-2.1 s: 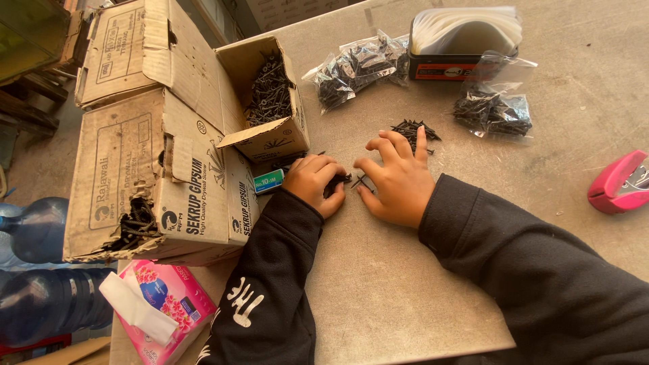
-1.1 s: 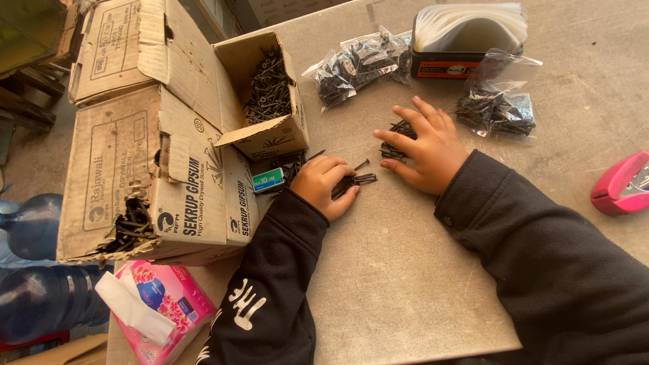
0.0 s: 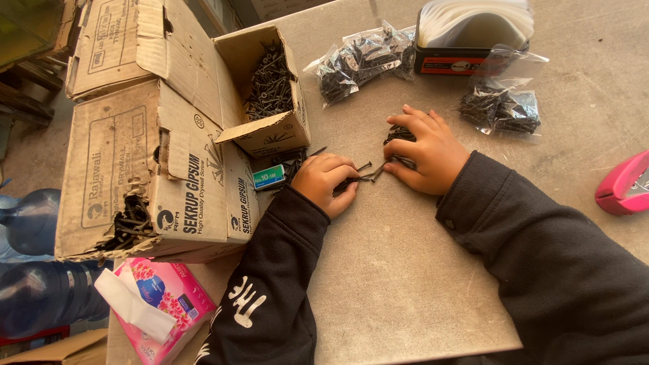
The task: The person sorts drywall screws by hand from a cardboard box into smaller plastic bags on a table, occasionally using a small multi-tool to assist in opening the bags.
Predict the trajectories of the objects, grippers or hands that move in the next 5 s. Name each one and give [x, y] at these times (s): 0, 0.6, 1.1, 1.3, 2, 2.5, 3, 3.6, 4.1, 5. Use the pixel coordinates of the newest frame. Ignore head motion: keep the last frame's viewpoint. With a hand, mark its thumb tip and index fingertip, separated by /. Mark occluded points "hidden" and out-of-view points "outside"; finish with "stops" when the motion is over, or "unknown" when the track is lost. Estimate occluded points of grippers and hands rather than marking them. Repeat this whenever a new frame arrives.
pile of black drywall screws: [402, 139] [401, 137] [405, 140] [403, 141] [408, 131] [401, 138] [401, 134] [419, 127] [419, 127] [407, 129]
handful of black drywall screws: [351, 180] [351, 180] [352, 179] [356, 182] [355, 182] [352, 185] [351, 184] [348, 182] [346, 182] [371, 179]
left hand: [356, 184]/[355, 178] [355, 183]/[354, 178] [355, 183]/[353, 178] [362, 185]/[362, 180] [365, 184]/[366, 175] [362, 186]/[361, 179] [356, 187]/[363, 174] [356, 181]/[362, 172] [355, 181]/[360, 173] [371, 181]/[374, 174]
right hand: [384, 168]/[389, 155] [385, 169]/[398, 163] [398, 158]/[409, 142] [381, 167]/[386, 120] [387, 178]/[392, 173] [402, 162]/[409, 157] [385, 158]/[379, 144] [377, 177]/[386, 175] [385, 192]/[390, 184] [384, 160]/[376, 139]

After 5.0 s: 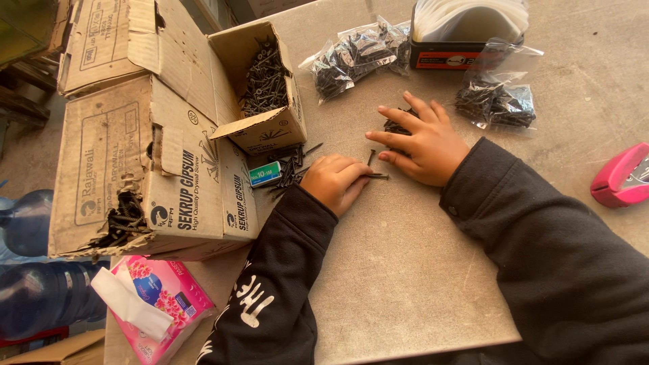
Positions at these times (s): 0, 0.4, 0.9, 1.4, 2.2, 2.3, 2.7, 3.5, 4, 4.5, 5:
handful of black drywall screws: [367, 175] [349, 178] [345, 175] [351, 174] hidden hidden hidden hidden hidden hidden hidden
left hand: [366, 177]/[369, 170] [352, 180]/[357, 171] [345, 187]/[348, 168] [351, 177]/[353, 171] [327, 178]/[324, 160] [324, 181]/[320, 166] [329, 173]/[331, 168] [341, 191]/[349, 168] [354, 169]/[351, 166] [347, 165]/[343, 156] [423, 117]/[418, 79]
right hand: [379, 156]/[371, 135] [376, 183]/[376, 162] [392, 160]/[401, 149] [382, 145]/[375, 130] [389, 159]/[399, 157] [394, 157]/[404, 148] [379, 152]/[379, 122] [370, 174]/[374, 157] [376, 165]/[370, 156] [378, 151]/[373, 128] [444, 64]/[441, 60]

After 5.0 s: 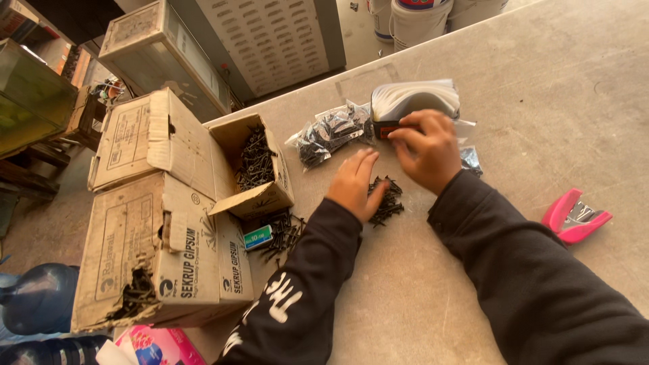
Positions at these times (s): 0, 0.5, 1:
empty clear plastic bag: hidden [391, 107] [399, 96]
left hand: [387, 183]/[378, 153] [387, 124]/[383, 122] [363, 99]/[356, 96]
right hand: [397, 141]/[393, 138] [398, 118]/[397, 115] [410, 106]/[411, 80]

